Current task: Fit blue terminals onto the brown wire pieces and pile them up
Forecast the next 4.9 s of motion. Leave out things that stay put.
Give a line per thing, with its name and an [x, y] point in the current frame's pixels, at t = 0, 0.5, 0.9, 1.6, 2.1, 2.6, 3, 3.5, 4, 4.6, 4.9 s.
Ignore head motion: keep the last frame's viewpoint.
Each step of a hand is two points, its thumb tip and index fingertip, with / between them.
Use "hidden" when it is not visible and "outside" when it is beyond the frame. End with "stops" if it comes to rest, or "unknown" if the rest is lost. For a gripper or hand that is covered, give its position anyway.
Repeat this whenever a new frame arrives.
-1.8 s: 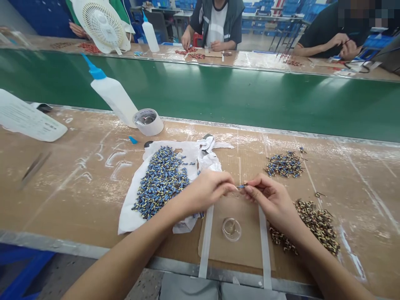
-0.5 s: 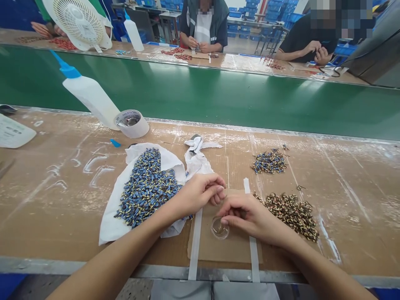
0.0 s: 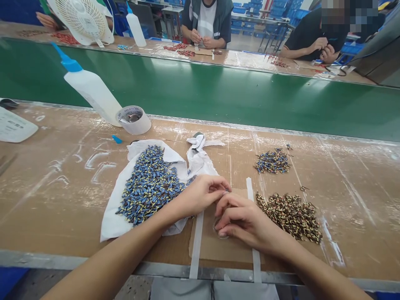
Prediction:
thin wooden glue stick: [232, 205] [240, 188] [236, 188] [234, 190] [223, 223] stops
small brown wire piece: hidden hidden hidden hidden hidden hidden hidden [266, 183] [264, 184] [248, 180] [235, 184]
right hand: [219, 234]/[220, 237] [248, 185]/[247, 185] [242, 187]/[241, 187] [239, 191]/[237, 192] [240, 211]/[238, 214] [280, 183]/[279, 185] [280, 195]/[277, 197] [271, 187]/[268, 181] [266, 187]/[269, 188] [250, 182]/[250, 185] [237, 187]/[237, 191]

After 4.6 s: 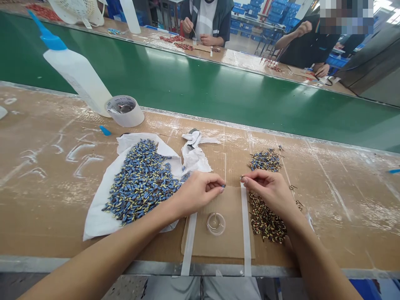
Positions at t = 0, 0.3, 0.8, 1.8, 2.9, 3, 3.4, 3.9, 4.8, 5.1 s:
small blue terminal: [223, 186] [224, 184] [225, 187] [223, 189] [222, 189] [222, 189] [221, 188] [271, 158] hidden hidden
small brown wire piece: [242, 178] [231, 182] [229, 184] [226, 187] [226, 187] [225, 187] [225, 186] [273, 156] hidden hidden
small blue terminal: hidden hidden hidden hidden hidden hidden hidden hidden [209, 171] [214, 180]
left hand: [222, 189]/[227, 190] [221, 187]/[228, 188] [223, 186]/[223, 190] [219, 189]/[218, 196] [219, 189]/[217, 197] [218, 189]/[218, 197] [219, 189]/[221, 196] [201, 168]/[203, 171] [206, 184]/[209, 188] [210, 182]/[217, 186]
right hand: [244, 180]/[244, 183] [233, 185]/[231, 189] [229, 186]/[230, 192] [226, 188]/[229, 196] [226, 189]/[228, 196] [226, 190]/[228, 197] [225, 189]/[228, 196] [272, 160]/[271, 162] [257, 173]/[252, 169] [219, 220]/[217, 218]

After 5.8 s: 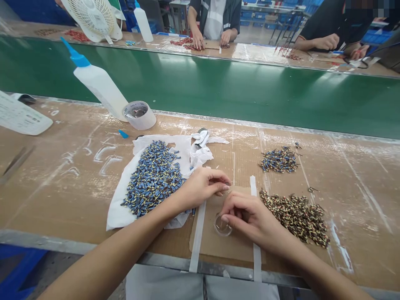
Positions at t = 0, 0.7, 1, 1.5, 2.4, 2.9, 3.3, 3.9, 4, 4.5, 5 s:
thin wooden glue stick: [224, 221] [240, 184] [238, 185] [237, 186] [225, 224] [222, 219] stops
small brown wire piece: hidden hidden hidden hidden hidden hidden [260, 190] [254, 181] [247, 181] [239, 180] [237, 181]
left hand: [227, 187]/[231, 189] [232, 195]/[234, 195] [232, 195]/[235, 195] [232, 195]/[235, 197] [230, 195]/[234, 196] [230, 194]/[231, 195] [229, 194]/[231, 195] [232, 192]/[235, 191] [232, 189]/[235, 189] [230, 185]/[234, 186] [229, 184]/[231, 188]
right hand: [224, 219]/[226, 224] [246, 183]/[247, 181] [244, 187]/[244, 184] [244, 187]/[243, 187] [231, 226]/[226, 232] [272, 192]/[268, 193] [264, 190]/[266, 194] [257, 182]/[256, 184] [249, 183]/[247, 184] [239, 184]/[238, 182] [236, 187]/[237, 187]

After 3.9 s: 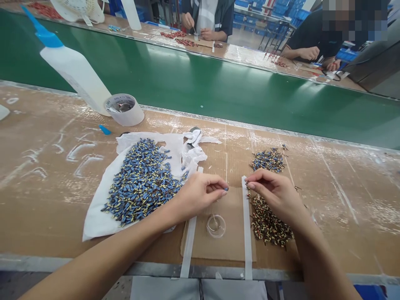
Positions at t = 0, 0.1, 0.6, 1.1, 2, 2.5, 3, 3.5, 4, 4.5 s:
small brown wire piece: [247, 182] [240, 182] [232, 182] [230, 183] [226, 193] [225, 192] [226, 185] [228, 184] [227, 187] [228, 189]
left hand: [226, 193]/[228, 193] [225, 191]/[228, 190] [223, 187]/[227, 188] [223, 186]/[224, 190] [215, 193]/[217, 198] [217, 193]/[218, 197] [221, 188]/[220, 194] [222, 188]/[219, 195] [223, 188]/[219, 197] [221, 191]/[221, 199]
right hand: [249, 183]/[248, 185] [242, 184]/[240, 185] [233, 186]/[231, 184] [230, 189]/[230, 188] [227, 196]/[226, 202] [228, 193]/[228, 199] [227, 189]/[227, 191] [229, 187]/[229, 190] [228, 189]/[229, 194] [229, 191]/[230, 198]

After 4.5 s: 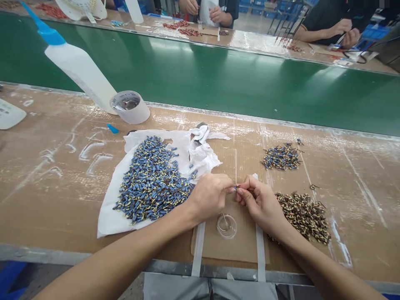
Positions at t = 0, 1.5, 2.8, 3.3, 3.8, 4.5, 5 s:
thin wooden glue stick: [226, 222] hidden [226, 221] [234, 218] [244, 188] [240, 191] [239, 192]
small blue terminal: hidden hidden [228, 186] [233, 191] [235, 197] stops
left hand: [231, 189]/[230, 197] [194, 154]/[192, 154] [229, 189]/[230, 189] [234, 194]/[234, 193] [240, 201]/[236, 200] stops
right hand: [239, 189]/[240, 196] [305, 151]/[308, 144] [225, 220]/[225, 222] [238, 210]/[238, 213] [254, 184]/[253, 183] [248, 190]/[248, 190] [247, 194]/[247, 195]

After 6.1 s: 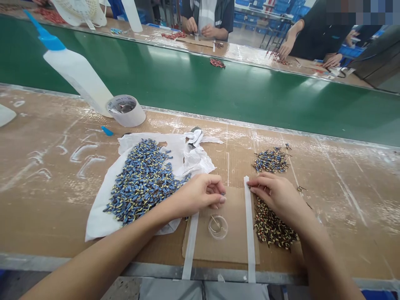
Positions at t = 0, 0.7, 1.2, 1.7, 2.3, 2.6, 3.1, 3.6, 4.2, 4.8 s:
small blue terminal: [224, 197] [225, 186] [227, 188] [227, 188] [225, 194] [225, 197] [226, 187] [226, 185] [226, 191] [224, 188]
small brown wire piece: [249, 185] [235, 186] [231, 186] [231, 186] [228, 193] [227, 195] [230, 184] [229, 184] [228, 189] [227, 186]
left hand: [228, 201]/[223, 199] [224, 190]/[225, 190] [225, 191]/[221, 195] [224, 189]/[225, 194] [219, 195]/[220, 198] [219, 197]/[217, 203] [223, 190]/[225, 191] [223, 187]/[223, 192] [222, 190]/[222, 199] [223, 190]/[222, 197]
right hand: [253, 187]/[248, 188] [237, 189]/[235, 188] [232, 190]/[230, 188] [232, 191]/[232, 192] [229, 196]/[232, 201] [229, 197]/[233, 203] [230, 187]/[233, 190] [231, 187]/[229, 185] [229, 190]/[233, 197] [227, 189]/[229, 196]

